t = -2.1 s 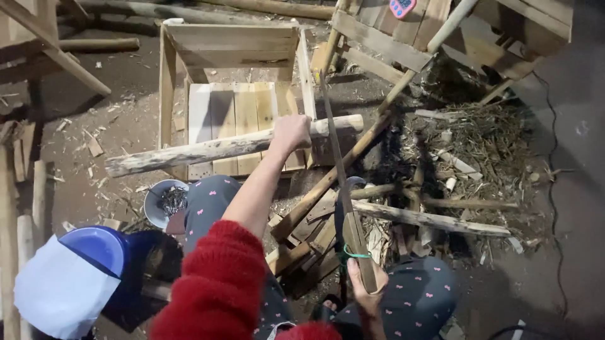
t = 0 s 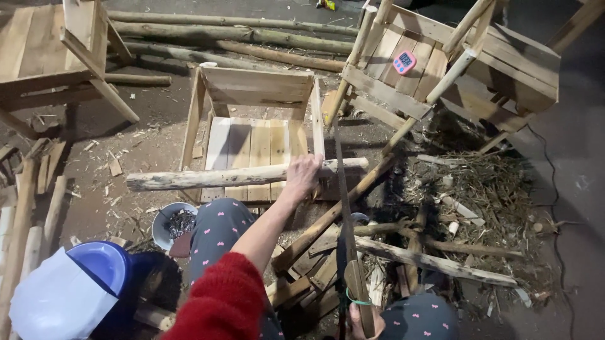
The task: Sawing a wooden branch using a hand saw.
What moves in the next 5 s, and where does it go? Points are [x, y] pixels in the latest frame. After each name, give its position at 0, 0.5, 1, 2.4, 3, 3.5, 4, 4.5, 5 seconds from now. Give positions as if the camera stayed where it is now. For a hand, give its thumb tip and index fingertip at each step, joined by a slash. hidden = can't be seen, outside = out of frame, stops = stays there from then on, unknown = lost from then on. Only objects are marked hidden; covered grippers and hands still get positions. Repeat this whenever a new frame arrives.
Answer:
pale peeled wooden branch: [248, 176] [248, 176] [248, 176] [254, 172] [251, 165] [257, 165] [248, 169] [251, 171] [252, 172]
wooden-handled hand saw: hidden hidden [349, 228] [352, 222] [349, 217] [351, 221] [349, 226] [347, 197] [342, 188]
left hand: [311, 172]/[315, 164] [312, 170]/[316, 164] [311, 166]/[314, 162] [297, 171]/[294, 158] [260, 164]/[266, 162] [275, 171]/[283, 158] [302, 182]/[309, 156] [309, 167]/[305, 170] [309, 174]/[306, 166]

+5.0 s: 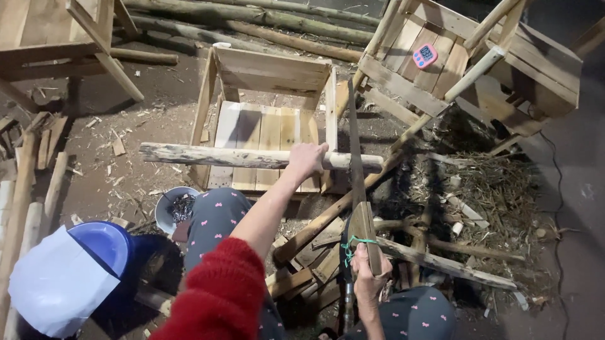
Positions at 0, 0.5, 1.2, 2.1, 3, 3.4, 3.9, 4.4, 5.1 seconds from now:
wooden-handled hand saw: [357, 179] [355, 183] [355, 182] [356, 185] [354, 182] [355, 191] [357, 199] [355, 207] [353, 175]
right hand: [361, 247]/[357, 252] [354, 250]/[351, 258] [353, 249]/[350, 254] [356, 253]/[351, 265] [352, 250]/[349, 258] [359, 264]/[354, 269] [359, 275]/[354, 275] [358, 281]/[358, 282] [355, 246]/[351, 254]

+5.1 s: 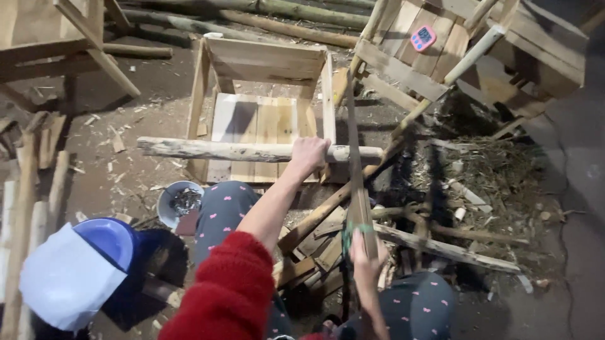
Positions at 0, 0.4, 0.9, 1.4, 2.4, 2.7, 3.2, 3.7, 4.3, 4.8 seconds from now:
wooden-handled hand saw: [355, 168] [358, 197] [356, 198] [359, 205] [359, 208] [360, 207] [364, 207] [360, 197] [361, 210] [353, 204]
left hand: [317, 154]/[319, 153] [320, 154]/[318, 155] [319, 161]/[318, 157] [319, 159]/[320, 156] [321, 162]/[326, 153] [322, 165]/[323, 158] [320, 162]/[321, 158] stops
right hand: [359, 239]/[354, 247] [360, 270]/[356, 273] [357, 268]/[356, 267] [359, 277]/[360, 281] [359, 279]/[364, 277] [363, 286]/[368, 287] [367, 289]/[370, 286] [362, 276]/[361, 283] [358, 282]/[363, 285] [368, 329]/[363, 329]

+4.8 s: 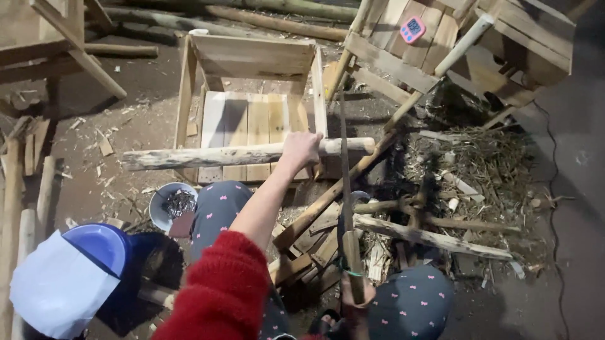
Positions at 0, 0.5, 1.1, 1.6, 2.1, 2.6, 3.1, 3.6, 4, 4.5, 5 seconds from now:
pale peeled wooden branch: [249, 154] [260, 149] [267, 149] [268, 149] [250, 152] [249, 153] [247, 155] [248, 152] stops
wooden-handled hand saw: [346, 198] [352, 196] [353, 194] [353, 194] [346, 196] [351, 186] [355, 193] [359, 171] [350, 171] [349, 165] [347, 163]
left hand: [312, 152]/[316, 142] [307, 152]/[314, 130] [269, 147]/[276, 139] [269, 146]/[276, 139] [313, 156]/[313, 137] [308, 146]/[309, 149] [303, 146]/[306, 148] [302, 143]/[307, 142] stops
right hand: [366, 322]/[361, 321] [357, 313]/[358, 311] [348, 272]/[351, 269] [347, 268]/[349, 274] [356, 277]/[355, 275] [358, 264]/[355, 267] [367, 268]/[362, 270] [371, 253]/[365, 254] [360, 244]/[357, 245] [359, 236]/[355, 237] [358, 232]/[353, 233]

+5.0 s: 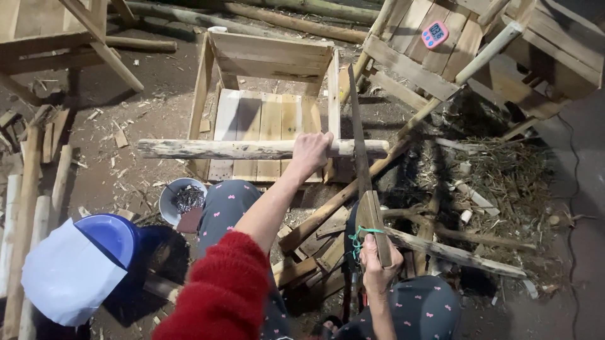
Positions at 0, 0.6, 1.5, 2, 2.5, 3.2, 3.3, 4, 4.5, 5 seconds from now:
pale peeled wooden branch: [263, 149] [263, 147] [258, 150] [259, 149] [261, 150] [261, 151] [262, 151] [265, 152] [270, 146] [275, 146]
wooden-handled hand saw: [362, 167] [360, 161] [370, 194] [367, 197] [367, 190] [364, 190] [364, 188] [364, 173] [364, 179] [360, 178]
left hand: [318, 142]/[321, 145] [318, 143]/[322, 144] [316, 142]/[322, 141] [317, 148]/[319, 147] [321, 145]/[320, 145] [320, 146]/[321, 146] [320, 145]/[321, 145] [323, 151]/[325, 149] [323, 156]/[337, 134] [323, 147]/[329, 139]
right hand: [370, 239]/[365, 240] [362, 227]/[356, 238] [380, 277]/[375, 276] [372, 275]/[369, 282] [372, 270]/[368, 271] [371, 269]/[366, 270] [372, 266]/[367, 268] [368, 244]/[362, 253] [366, 249]/[360, 256] [360, 247]/[359, 252]

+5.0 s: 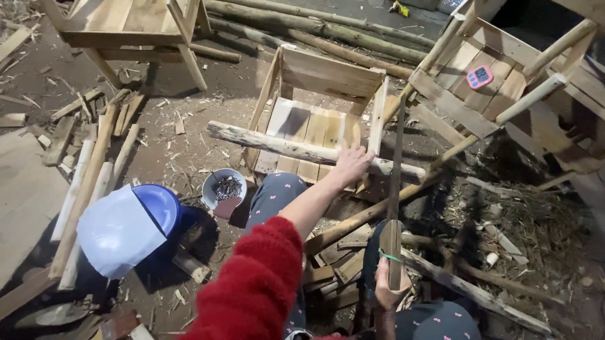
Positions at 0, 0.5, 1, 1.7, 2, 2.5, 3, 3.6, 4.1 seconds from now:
pale peeled wooden branch: [317, 154] [322, 152] [307, 158] [303, 159] [305, 161] [306, 155] [309, 160] stops
wooden-handled hand saw: [394, 195] [405, 196] [400, 187] [393, 226] [399, 197] [399, 193] [393, 200] stops
left hand: [361, 162]/[368, 156] [382, 156]/[379, 166] [365, 168]/[363, 170] [362, 171]/[364, 172] [365, 172]/[361, 174] [360, 175]/[362, 172] [369, 172]/[367, 174] stops
right hand: [384, 261]/[382, 266] [397, 262]/[392, 263] [394, 251]/[388, 257] [383, 282]/[384, 279] [388, 265]/[382, 272] [391, 261]/[384, 270] [371, 269]/[369, 273] [368, 266]/[367, 270] [367, 264]/[367, 268]

